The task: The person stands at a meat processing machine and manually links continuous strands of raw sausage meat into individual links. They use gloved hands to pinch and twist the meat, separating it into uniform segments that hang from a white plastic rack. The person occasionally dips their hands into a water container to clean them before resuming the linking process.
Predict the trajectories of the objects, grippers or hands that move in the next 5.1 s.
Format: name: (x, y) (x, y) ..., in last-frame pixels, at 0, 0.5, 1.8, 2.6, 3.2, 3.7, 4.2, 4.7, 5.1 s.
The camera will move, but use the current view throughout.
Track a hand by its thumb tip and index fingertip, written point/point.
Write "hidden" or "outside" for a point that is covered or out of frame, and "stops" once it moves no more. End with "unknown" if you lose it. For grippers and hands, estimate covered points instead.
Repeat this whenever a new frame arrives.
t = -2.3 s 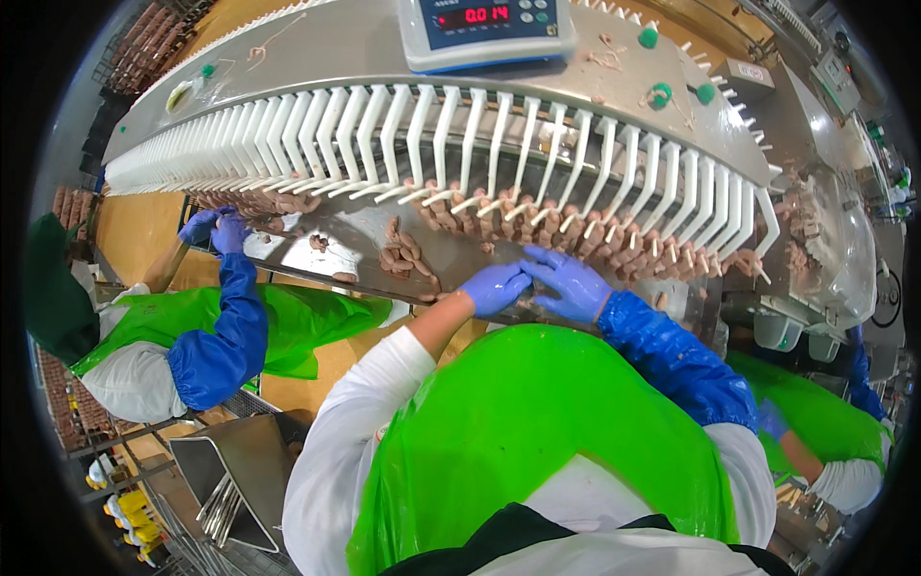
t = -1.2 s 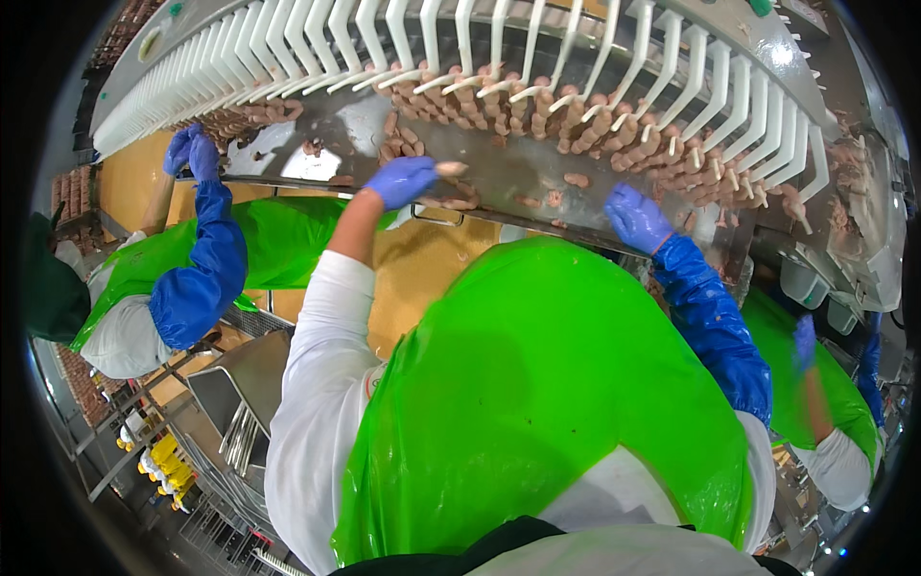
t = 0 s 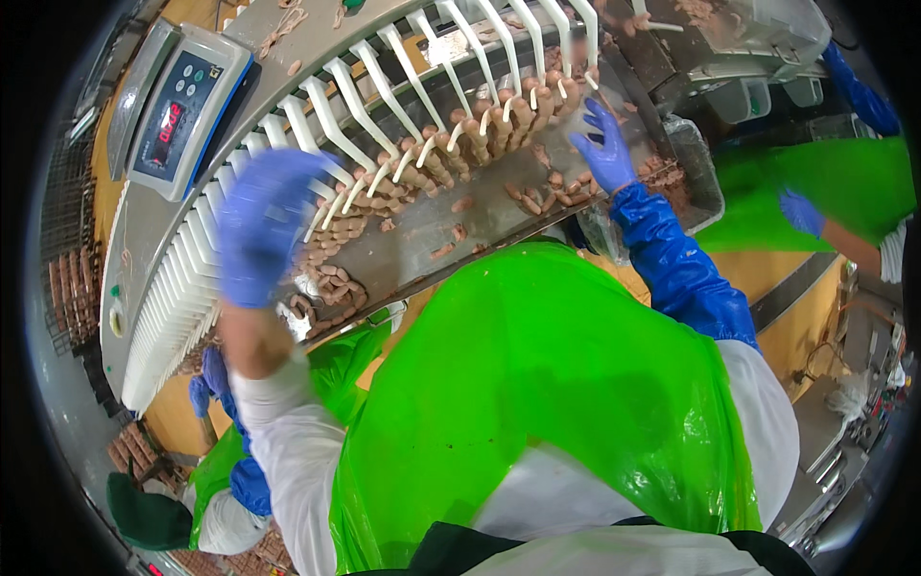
strand of linked raw sausages: (570, 95) (561, 109) (570, 156) (620, 197) (609, 150) (605, 121) (635, 139) (622, 123) (605, 129)
left hand: (303, 187)/(320, 155) (530, 197)/(541, 177) (563, 179)/(562, 195) (618, 173)/(609, 159) (593, 185)/(578, 161) (525, 159)/(526, 141) (587, 155)/(579, 142) (620, 143)/(607, 127) (603, 127)/(587, 103)
right hand: (572, 135)/(582, 111) (569, 135)/(554, 125) (574, 134)/(574, 126) (620, 186)/(605, 184) (649, 131)/(642, 137) (702, 114)/(693, 107) (700, 123)/(692, 120) (634, 128)/(621, 118) (625, 134)/(609, 127)

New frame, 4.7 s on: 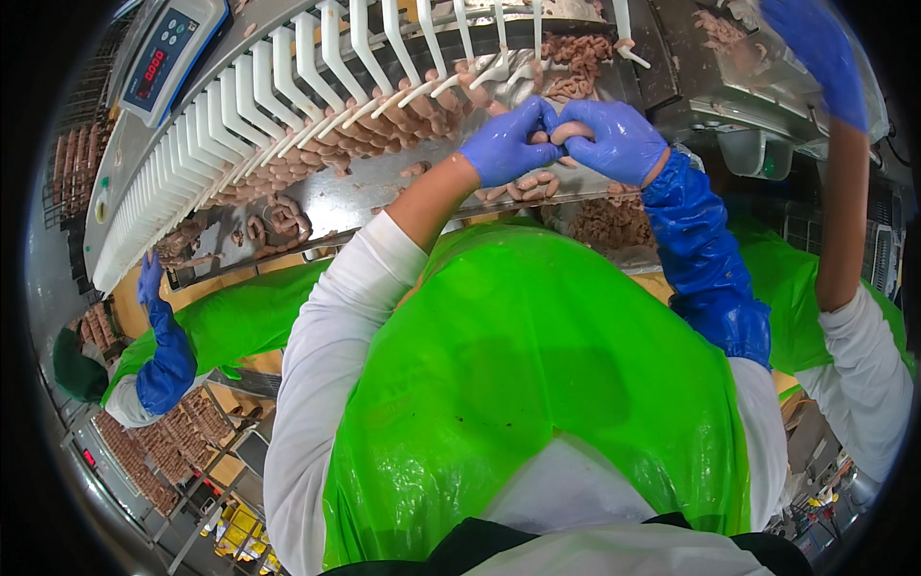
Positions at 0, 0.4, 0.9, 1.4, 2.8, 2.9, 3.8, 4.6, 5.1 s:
strand of linked raw sausages: (564, 134) (545, 135) (548, 125) (546, 150) (490, 85) (493, 86) (502, 110) (447, 99) (447, 99)
left hand: (557, 154)/(550, 135) (535, 133)/(537, 106) (538, 139)/(535, 122) (513, 187)/(536, 171) (474, 102)/(462, 98) (482, 105)/(471, 100) (504, 146)/(500, 134) (474, 210)/(473, 176) (445, 173)/(449, 176)
right hand: (568, 140)/(562, 128) (562, 146)/(550, 135) (567, 126)/(561, 120) (568, 134)/(560, 126) (472, 124)/(474, 100) (474, 140)/(479, 111) (495, 112)/(496, 107) (510, 180)/(503, 171) (453, 186)/(441, 167)

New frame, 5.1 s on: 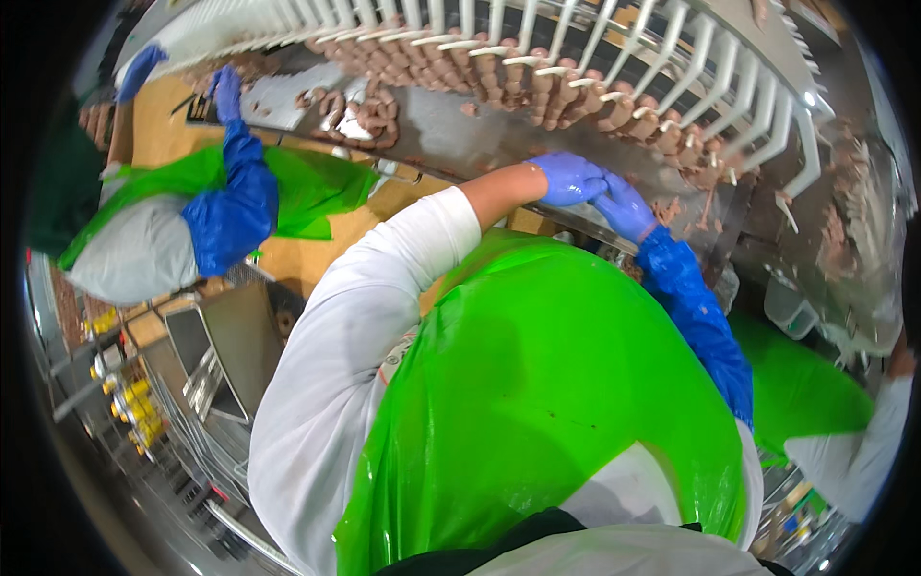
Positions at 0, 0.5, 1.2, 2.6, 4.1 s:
left hand: (606, 188)/(594, 188) (526, 174)/(518, 168) (468, 125)/(463, 118) (640, 202)/(627, 199) (650, 216)/(643, 209)
right hand: (589, 197)/(583, 173) (561, 167)/(570, 173) (655, 233)/(665, 222) (638, 214)/(641, 211) (661, 205)/(658, 204)

